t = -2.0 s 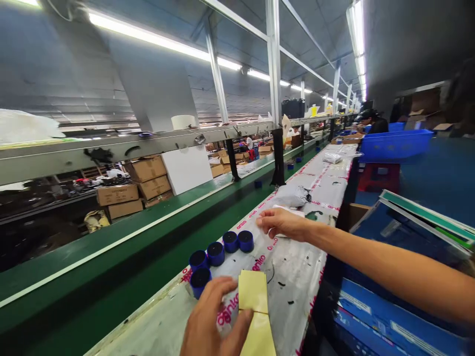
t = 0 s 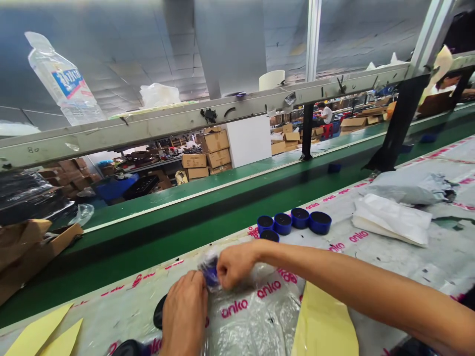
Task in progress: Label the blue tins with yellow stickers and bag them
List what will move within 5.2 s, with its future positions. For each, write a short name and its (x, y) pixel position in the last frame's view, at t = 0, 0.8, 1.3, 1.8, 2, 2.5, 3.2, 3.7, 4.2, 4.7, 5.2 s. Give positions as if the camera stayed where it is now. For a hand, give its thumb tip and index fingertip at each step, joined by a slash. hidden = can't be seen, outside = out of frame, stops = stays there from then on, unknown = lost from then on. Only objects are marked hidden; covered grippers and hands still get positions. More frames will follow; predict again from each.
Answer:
small clear plastic bag: hidden hidden (386, 195) (285, 221) (236, 247) (187, 279) (181, 289) (167, 272) (167, 292) (175, 310) (170, 307)
left hand: (198, 288)/(205, 292) (214, 263)/(206, 254) unknown
right hand: (227, 289)/(229, 288) (253, 230)/(247, 229) (378, 205)/(385, 199) (283, 221)/(286, 224) (232, 252)/(232, 255) (181, 292)/(188, 288) (169, 294)/(180, 284) (162, 268)/(175, 263) (179, 289)/(179, 286) (189, 312)/(192, 310) (189, 304)/(190, 299)

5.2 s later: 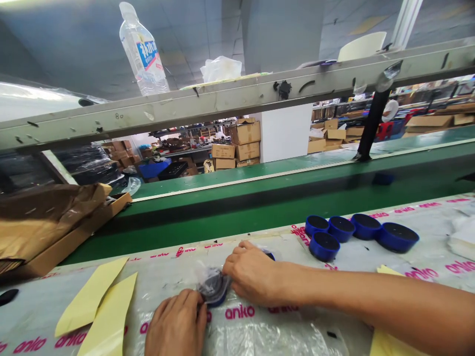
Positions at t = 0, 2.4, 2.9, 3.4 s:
blue tin with black lid: (214, 288) hidden hidden (227, 256)
small clear plastic bag: (212, 282) hidden hidden (226, 247)
small clear plastic bag: hidden hidden outside (338, 224)
right hand: (235, 285)/(234, 280) outside outside (329, 218)/(332, 220)

